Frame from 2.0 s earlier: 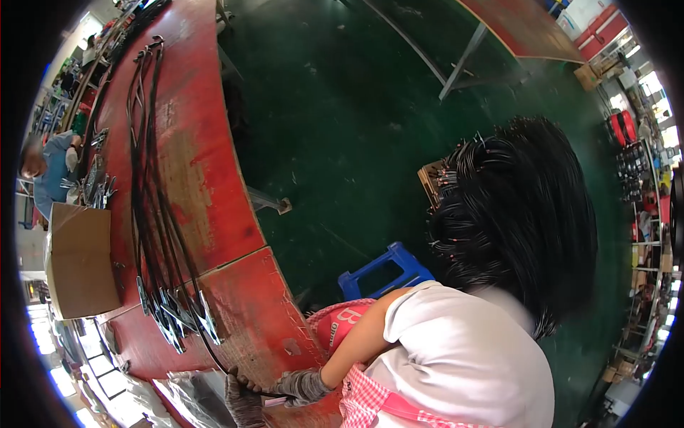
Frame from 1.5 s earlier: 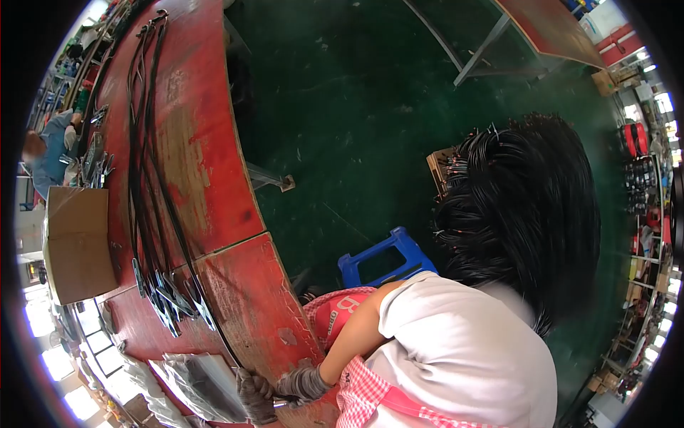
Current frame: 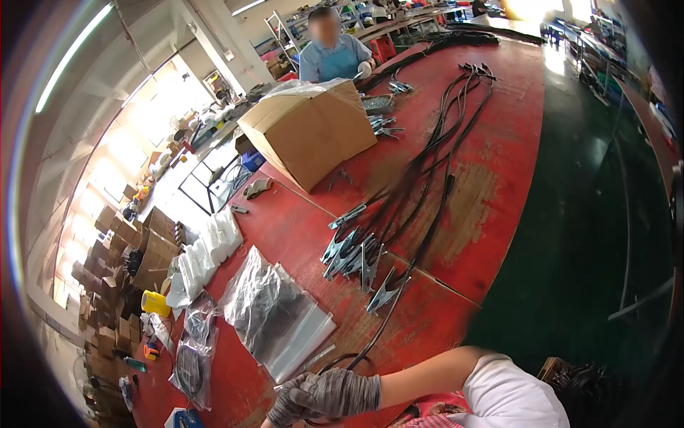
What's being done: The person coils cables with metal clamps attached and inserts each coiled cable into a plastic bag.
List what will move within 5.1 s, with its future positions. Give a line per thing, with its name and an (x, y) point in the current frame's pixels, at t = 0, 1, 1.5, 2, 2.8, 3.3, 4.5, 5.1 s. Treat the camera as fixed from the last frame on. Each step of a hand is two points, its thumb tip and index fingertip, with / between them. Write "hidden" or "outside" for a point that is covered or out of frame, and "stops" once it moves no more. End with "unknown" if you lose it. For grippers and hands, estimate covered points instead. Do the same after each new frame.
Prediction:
black cable with metal clamp: (358, 356) (280, 372) (288, 377) (333, 397) (332, 409) (333, 407) (344, 404) (353, 402)
left hand: (292, 370)/(302, 382) (214, 393)/(226, 402) (311, 418)/(299, 412) outside/(353, 426) outside/(293, 421) (324, 407)/(306, 398) (337, 402)/(301, 391) (341, 394)/(316, 380)
right hand: (307, 410)/(295, 396) (360, 308)/(359, 301) (321, 411)/(335, 419) (358, 419)/(358, 425) (333, 378)/(329, 369) (336, 379)/(331, 372) (335, 376)/(330, 369) (292, 345)/(298, 335)

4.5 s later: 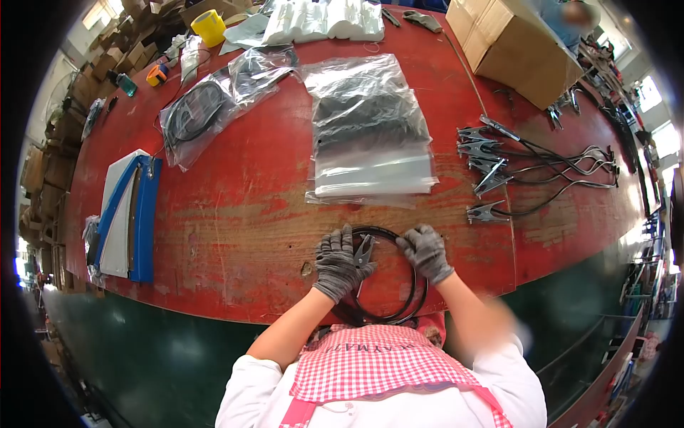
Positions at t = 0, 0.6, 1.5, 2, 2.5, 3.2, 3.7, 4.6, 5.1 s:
black cable with metal clamp: (379, 274) (391, 278) (388, 278) (388, 278) (388, 278) (336, 257) (204, 107) stops
black cable with metal clamp: (543, 203) (543, 203) (543, 203) (543, 203) (543, 203) hidden hidden (544, 207) (518, 238)
clear plastic bag: (370, 144) (367, 140) (372, 150) (373, 161) (379, 260) (330, 245) (206, 109) stops
left hand: (372, 266)/(349, 228) (391, 262)/(374, 227) (349, 182)/(349, 171) (335, 215)/(331, 213) (349, 323)/(353, 314) (220, 255)/(228, 243) (142, 163)/(145, 163) (348, 266)/(353, 261) (393, 264)/(389, 243)
right hand: (402, 240)/(404, 230) (381, 173)/(392, 169) (401, 200)/(392, 192) (432, 223)/(421, 205) (406, 323)/(402, 308) (439, 207)/(417, 186) (237, 140)/(230, 136) (492, 222)/(503, 212) (417, 258)/(424, 238)

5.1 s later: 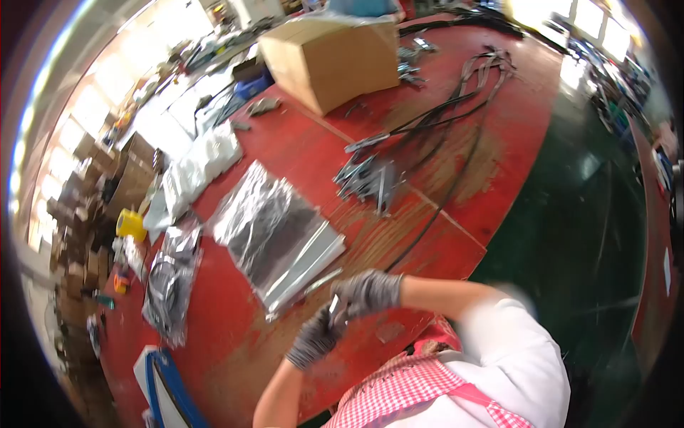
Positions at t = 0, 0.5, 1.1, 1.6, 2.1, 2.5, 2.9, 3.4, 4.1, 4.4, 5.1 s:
black cable with metal clamp: (427, 227) (270, 328) (287, 356) (282, 369) (195, 321) (242, 362) (223, 336) (286, 314) (347, 334) (337, 341) (333, 343)
left hand: (344, 326)/(335, 312) (278, 341)/(285, 320) (297, 359)/(290, 353) (304, 363)/(311, 367) (172, 390)/(180, 386) (241, 334)/(260, 346) (171, 351)/(187, 368) (314, 346)/(307, 349) (367, 367)/(369, 362) (366, 378)/(363, 376) (321, 377)/(290, 368)
right hand: (341, 318)/(340, 298) (305, 311)/(295, 304) (311, 324)/(308, 321) (306, 338)/(294, 335) (367, 257)/(362, 252) (260, 346)/(255, 324) (346, 246)/(347, 238) (335, 341)/(342, 350) (369, 369)/(354, 364) (358, 303)/(356, 282) (340, 303)/(335, 295)

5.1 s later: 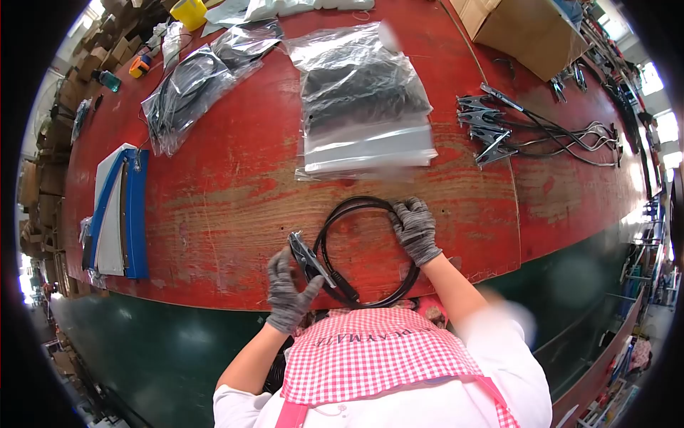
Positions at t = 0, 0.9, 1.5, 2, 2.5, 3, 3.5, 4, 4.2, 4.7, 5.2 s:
black cable with metal clamp: (363, 253) (378, 264) (370, 256) (373, 258) (370, 256) (370, 256) (370, 256) (370, 256) (370, 256) (347, 250) (238, 170)
clear plastic bag: (366, 112) (366, 112) (361, 111) (360, 112) (368, 119) (368, 118) (363, 125) (380, 198) (376, 190) (347, 243) (235, 153)
left hand: (324, 281)/(292, 251) (372, 234)/(355, 206) (371, 222)/(355, 206) (375, 219)/(361, 205) (337, 180)/(332, 182) (335, 166)/(334, 154) (320, 190)/(329, 162) (324, 254)/(320, 253) (322, 245)/(317, 247) (292, 313)/(295, 305) (109, 158)/(115, 147)
right hand: (392, 214)/(393, 202) (395, 192)/(396, 185) (371, 156)/(378, 148) (369, 146)/(363, 143) (387, 157)/(391, 154) (378, 176)/(376, 160) (423, 188)/(415, 166) (424, 266)/(414, 245) (412, 266)/(405, 241) (429, 290)/(410, 280) (295, 33)/(277, 37)

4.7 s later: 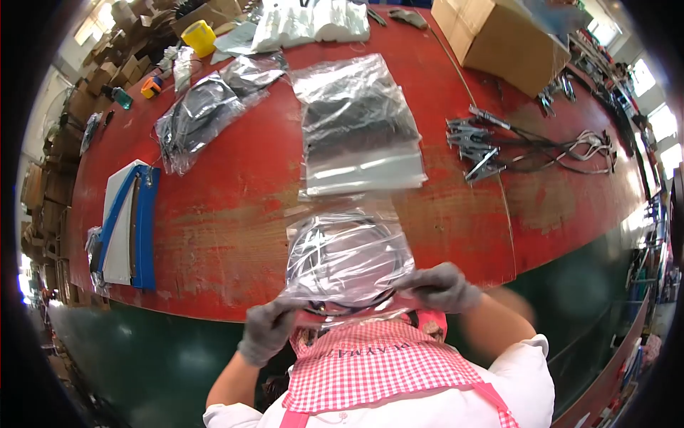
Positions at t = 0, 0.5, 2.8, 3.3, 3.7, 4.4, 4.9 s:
black cable with metal clamp: (345, 262) (252, 186) (213, 105) stops
black cable with metal clamp: hidden hidden (358, 225) (300, 206) (299, 191) (263, 226) (366, 194)
clear plastic bag: (345, 257) (247, 173) (215, 108) stops
left hand: (294, 316)/(297, 308) (136, 165)/(142, 156) (240, 181)/(242, 173) (179, 190)/(195, 218) (207, 180)/(215, 218) (112, 212)/(149, 266) (184, 265)/(214, 288)
right hand: (421, 295)/(402, 285) (299, 72)/(285, 74) (410, 263)/(411, 252) (466, 181)/(469, 180) (377, 217)/(392, 179) (318, 184)/(335, 160) (513, 130)/(510, 130)

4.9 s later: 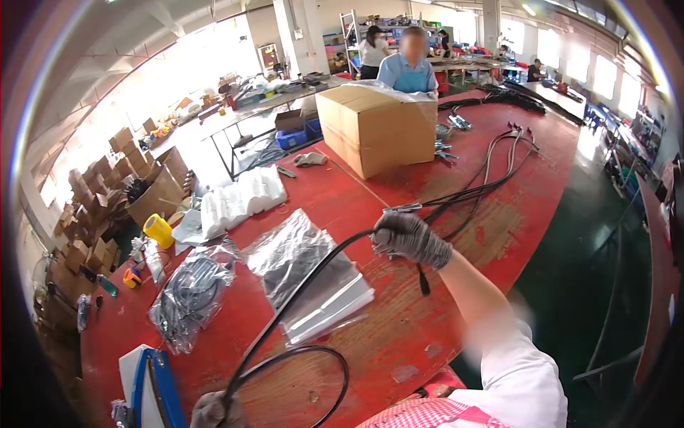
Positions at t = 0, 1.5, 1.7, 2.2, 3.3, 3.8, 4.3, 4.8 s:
black cable with metal clamp: (294, 332) (367, 360) (363, 365) (362, 372) (362, 368) (364, 376) stops
left hand: (216, 392)/(238, 405) (395, 395)/(392, 381) (383, 406)/(380, 399) (370, 413)/(372, 401) (346, 360)/(317, 350) (361, 384)/(334, 366) (356, 384)/(333, 366) (335, 368)/(313, 358)
right hand: (378, 238)/(378, 238) (360, 393)/(356, 398) (401, 359)/(394, 367) (363, 342)/(358, 328) (344, 328)/(345, 319) (368, 345)/(364, 337) (337, 314)/(332, 309) (307, 299)/(315, 297)

